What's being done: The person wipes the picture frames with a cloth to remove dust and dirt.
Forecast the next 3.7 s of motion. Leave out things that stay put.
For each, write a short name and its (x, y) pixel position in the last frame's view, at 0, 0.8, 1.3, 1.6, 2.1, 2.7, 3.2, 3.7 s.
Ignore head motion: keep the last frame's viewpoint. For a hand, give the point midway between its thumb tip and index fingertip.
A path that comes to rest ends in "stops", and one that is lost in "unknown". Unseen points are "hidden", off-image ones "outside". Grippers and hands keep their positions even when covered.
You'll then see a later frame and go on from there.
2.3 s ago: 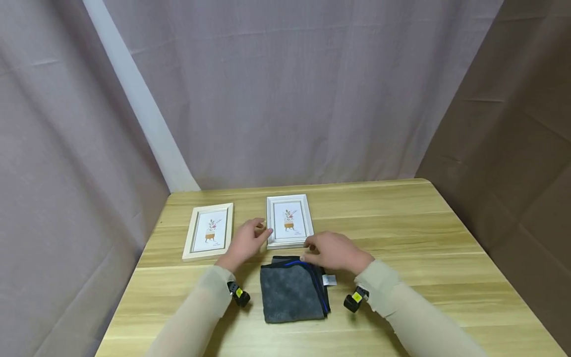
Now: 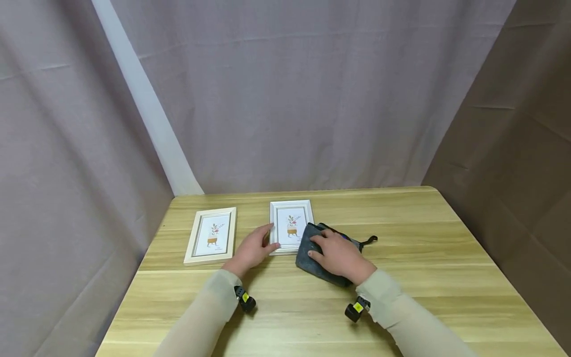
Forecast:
dark gray cloth with blue trim: (326, 254) (325, 253) (325, 251) (324, 248) (322, 241) (319, 232) (317, 225) (316, 220)
right hand: (319, 245) (318, 246) (317, 243) (317, 239) (315, 232) (314, 224) (313, 218) (312, 213)

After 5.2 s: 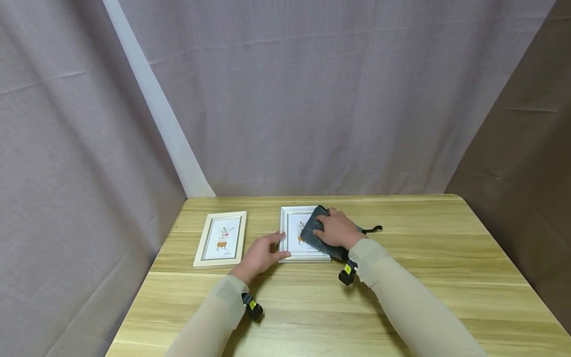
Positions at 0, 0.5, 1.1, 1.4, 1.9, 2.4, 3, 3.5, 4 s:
dark gray cloth with blue trim: hidden (329, 241) (330, 252) (333, 254) (332, 253) (331, 243) (329, 232) (328, 227) (327, 225)

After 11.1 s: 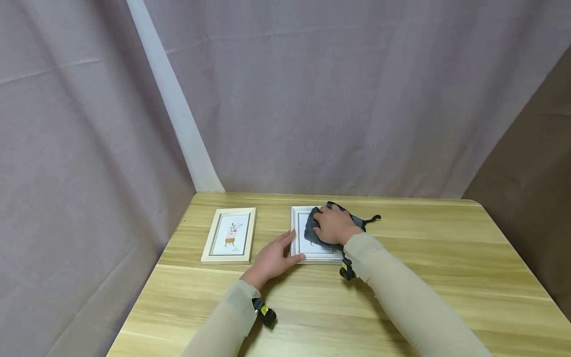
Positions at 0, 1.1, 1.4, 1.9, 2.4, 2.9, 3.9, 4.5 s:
dark gray cloth with blue trim: hidden (333, 235) (333, 240) (334, 247) (336, 253) (336, 251) (323, 239) (319, 230)

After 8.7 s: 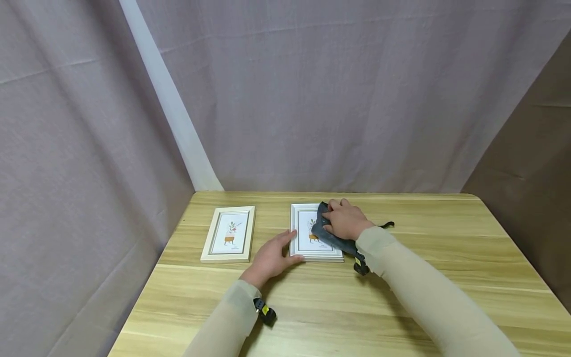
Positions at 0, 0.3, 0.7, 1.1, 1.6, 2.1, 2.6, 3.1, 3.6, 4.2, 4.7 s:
dark gray cloth with blue trim: hidden (339, 232) (339, 237) (340, 240) (342, 244) (344, 250) (345, 255) (343, 259) (340, 259) (345, 259) (356, 257)

